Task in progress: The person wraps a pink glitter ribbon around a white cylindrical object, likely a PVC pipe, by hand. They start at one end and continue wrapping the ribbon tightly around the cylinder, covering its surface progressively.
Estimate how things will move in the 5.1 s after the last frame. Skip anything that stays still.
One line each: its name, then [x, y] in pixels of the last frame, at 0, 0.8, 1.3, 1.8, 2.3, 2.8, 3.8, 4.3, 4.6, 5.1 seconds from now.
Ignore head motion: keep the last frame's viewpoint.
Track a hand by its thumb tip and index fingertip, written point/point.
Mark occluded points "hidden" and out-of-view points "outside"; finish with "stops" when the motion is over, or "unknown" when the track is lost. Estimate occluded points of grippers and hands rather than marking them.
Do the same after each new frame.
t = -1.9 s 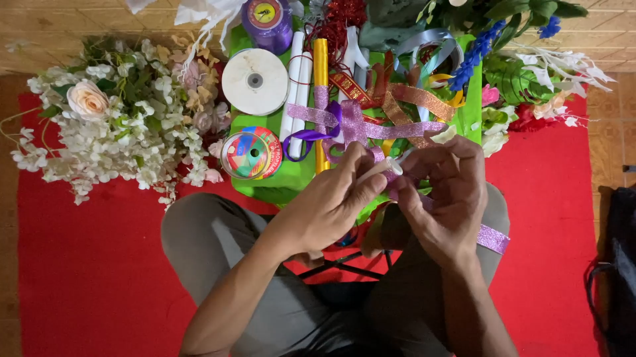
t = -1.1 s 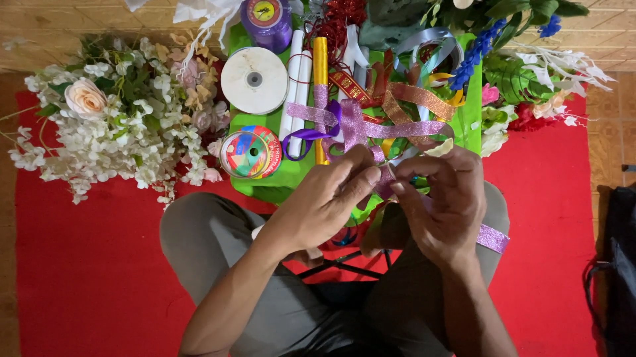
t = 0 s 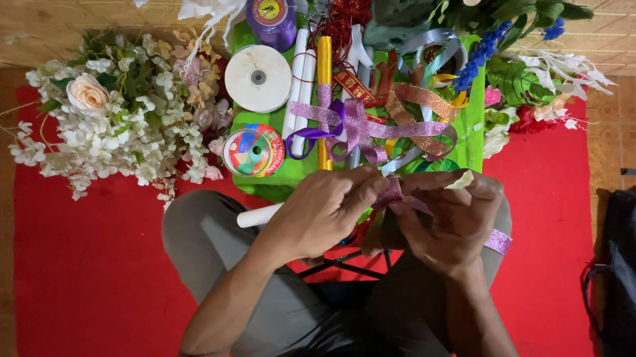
white plastic pipe: [313, 202] [298, 201] [296, 200] [297, 200] [292, 197] [296, 203] [300, 199] [316, 212] [312, 214] [309, 217]
pink glitter ribbon strip: [417, 204] [423, 205] [426, 203] [427, 203] [425, 204] [403, 198] [404, 197] [403, 201] [397, 202] [394, 201]
small piece of pale yellow tape: [460, 181] [455, 185] [457, 167] [452, 171] [464, 180] [410, 183] [417, 197] [412, 240] [406, 247] [404, 249]
left hand: [382, 189]/[384, 193] [385, 194]/[366, 202] [393, 195]/[372, 185] [385, 197]/[375, 188] [377, 192]/[374, 168] [365, 192]/[378, 161] [391, 191]/[384, 190] [402, 243]/[403, 224] [393, 251]/[396, 229] [399, 249]/[383, 235]
right hand: [400, 204]/[452, 184] [398, 215]/[452, 188] [408, 202]/[453, 173] [408, 201]/[444, 182] [460, 188]/[458, 184] [416, 193]/[412, 201] [419, 210]/[420, 207] [442, 229]/[411, 246] [460, 225]/[415, 249] [422, 233]/[386, 230]

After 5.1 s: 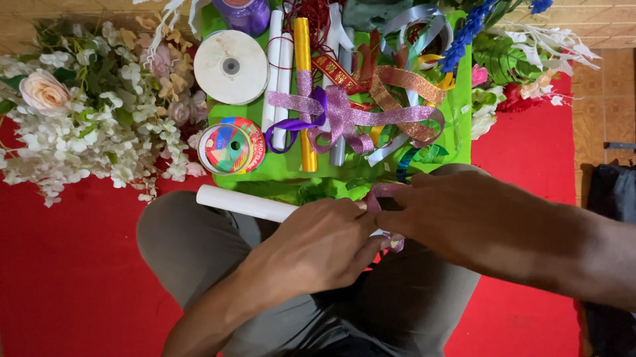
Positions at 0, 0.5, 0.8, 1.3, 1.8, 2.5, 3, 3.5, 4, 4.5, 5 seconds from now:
white plastic pipe: [292, 214] [291, 216] [292, 216] [299, 218] [305, 217] [297, 213] [299, 213] [293, 211] [293, 210] [296, 211] [299, 214]
pink glitter ribbon strip: [381, 192] [378, 195] [377, 195] [382, 199] [387, 200] [419, 202] [389, 193] [390, 194] [490, 225] [484, 220] [484, 219]
small piece of pale yellow tape: [394, 242] [394, 242] [394, 243] [402, 252] [402, 241] [402, 227] [400, 228] [391, 211] [390, 191] stops
left hand: [388, 243]/[371, 228] [393, 241]/[364, 237] [389, 240]/[374, 229] [393, 247]/[396, 238] [405, 254]/[410, 221] [400, 235]/[393, 203] [400, 232]/[396, 203] [395, 221]/[385, 202] [383, 204]/[372, 196] [390, 202]/[373, 196] [393, 203]/[376, 199]
right hand: [411, 224]/[374, 224] [409, 220]/[381, 218] [410, 218]/[396, 222] [401, 237]/[436, 240] [406, 239]/[432, 252] [405, 220]/[410, 229] [401, 213]/[411, 220] [401, 207]/[411, 203] [407, 212]/[409, 195] [405, 206]/[395, 197] [406, 202]/[399, 198]

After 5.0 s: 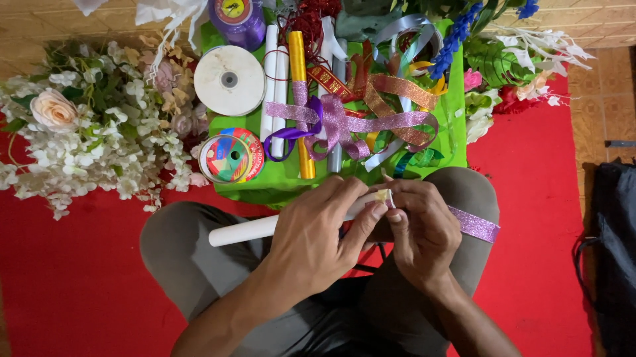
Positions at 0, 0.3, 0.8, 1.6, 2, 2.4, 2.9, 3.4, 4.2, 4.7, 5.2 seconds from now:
white plastic pipe: [292, 222] [294, 224] [304, 221] [308, 223] [303, 225] [307, 223] [326, 219] [309, 223] [294, 240] stops
pink glitter ribbon strip: [469, 222] [469, 223] [481, 227] [482, 229] [480, 229] [386, 203] [394, 219] [402, 211] [419, 203] [407, 200] [407, 191]
small piece of pale yellow tape: [382, 196] [383, 198] [388, 198] [397, 199] [394, 199] [384, 191] [379, 191] [382, 186] [391, 195] [389, 199] [387, 201]
left hand: [381, 209]/[366, 205] [381, 210]/[366, 210] [370, 215]/[402, 194] [376, 221]/[394, 181] [370, 219]/[394, 187] [364, 216]/[382, 179] [365, 216]/[379, 181] [357, 210]/[373, 179] [371, 221]/[382, 197] [368, 223]/[384, 199] [364, 219]/[381, 198]
right hand: [395, 208]/[389, 204] [396, 209]/[388, 203] [410, 205]/[402, 203] [409, 205]/[404, 206] [409, 205]/[405, 204] [398, 216]/[411, 192] [407, 219]/[406, 212] [418, 214]/[422, 211] [402, 205]/[400, 208] [404, 212]/[396, 207] [399, 217]/[400, 203]

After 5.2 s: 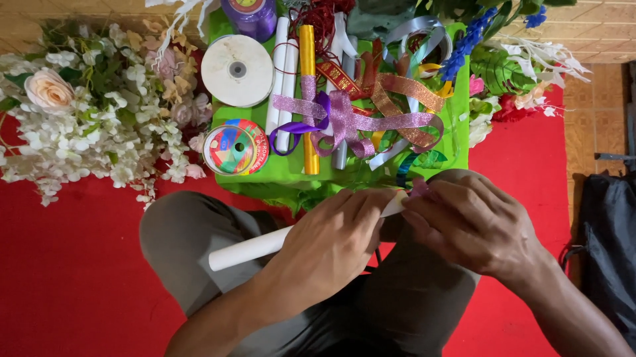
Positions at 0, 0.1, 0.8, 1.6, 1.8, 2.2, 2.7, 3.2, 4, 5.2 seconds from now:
white plastic pipe: [300, 235] [299, 234] [301, 233] [305, 234] [306, 232] [314, 225] [319, 227] [312, 227] [309, 232] [319, 234]
pink glitter ribbon strip: [419, 189] [418, 192] [438, 204] [430, 202] [423, 194] [410, 212] [403, 208] [491, 229] stops
small piece of pale yellow tape: [399, 198] [400, 196] hidden hidden hidden [397, 180] [399, 186] [398, 203] [403, 216] [411, 227]
left hand: [376, 215]/[395, 195] [375, 217]/[395, 195] [374, 225]/[393, 199] [372, 222]/[387, 214] [381, 222]/[397, 202] [379, 207]/[396, 177] [389, 221]/[388, 182] [393, 215]/[384, 204] [392, 226]/[386, 212] [402, 234]/[399, 217]
right hand: [410, 215]/[412, 201] [413, 214]/[410, 200] [418, 197]/[415, 193] [413, 199]/[410, 187] [424, 188]/[414, 171] [425, 216]/[430, 197] [407, 204]/[414, 193] [406, 215]/[411, 208] [414, 218]/[411, 213] [421, 225]/[421, 226]

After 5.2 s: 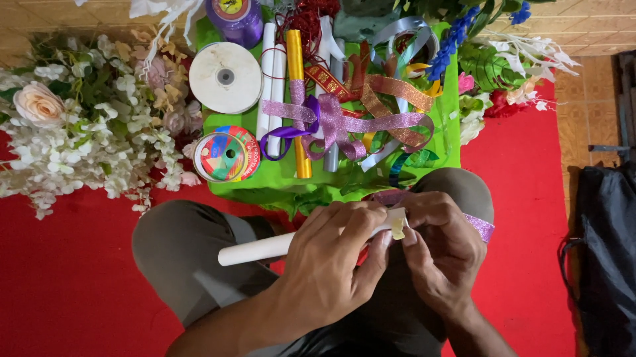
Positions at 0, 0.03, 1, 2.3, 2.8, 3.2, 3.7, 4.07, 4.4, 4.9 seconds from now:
white plastic pipe: [306, 240] [306, 240] [313, 248] [316, 253] [311, 251] [298, 242] [312, 235] [315, 235] [310, 235] [318, 232]
pink glitter ribbon strip: [477, 227] [477, 227] [400, 200] [398, 203] [398, 201] [402, 224] [400, 220] [401, 216] [400, 213] [389, 211]
small piece of pale yellow tape: [397, 229] [397, 229] [404, 239] [411, 240] hidden hidden hidden hidden hidden hidden
left hand: [388, 237]/[385, 220] [388, 238]/[384, 220] [389, 245]/[404, 227] [400, 260]/[409, 245] [383, 254]/[405, 239] [369, 237]/[387, 231] [369, 232]/[401, 211] [375, 230]/[399, 208] [370, 223]/[398, 199] [362, 230]/[382, 198]
right hand: [408, 226]/[408, 227] [408, 227]/[407, 227] [414, 235]/[415, 237] [417, 242]/[418, 243] [419, 232]/[415, 236] [432, 233]/[400, 223] [400, 221]/[399, 223] [397, 220]/[398, 219] [398, 215]/[399, 215] [390, 223]/[409, 202]

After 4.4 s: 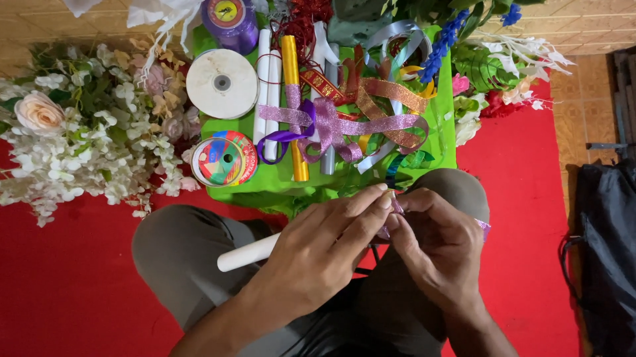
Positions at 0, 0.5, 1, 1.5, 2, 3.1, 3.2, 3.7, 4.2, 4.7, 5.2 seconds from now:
white plastic pipe: [304, 236] [313, 233] [319, 235] [317, 231] [333, 229] [347, 240] [347, 240] [332, 247] [335, 235] [330, 239] [333, 244]
pink glitter ribbon strip: [394, 213] [383, 211] [386, 212] [378, 206] [375, 212] [413, 217] [413, 219] [406, 222] [406, 216] [411, 223] [388, 260]
left hand: [363, 224]/[390, 199] [356, 231]/[375, 198] [361, 228]/[379, 200] [357, 225]/[375, 192] [367, 236]/[361, 209] [353, 239]/[378, 219] [350, 237]/[370, 215] [354, 219]/[367, 208] [350, 204]/[359, 213] [344, 200]/[349, 204] [338, 211]/[348, 218]
right hand: [392, 216]/[393, 215] [384, 223]/[402, 203] [391, 223]/[399, 201] [385, 219]/[389, 206] [386, 227]/[406, 204] [388, 238]/[406, 232] [389, 237]/[408, 223] [381, 229]/[387, 218] [363, 208]/[381, 180] [368, 213]/[377, 196] [353, 247]/[376, 247]

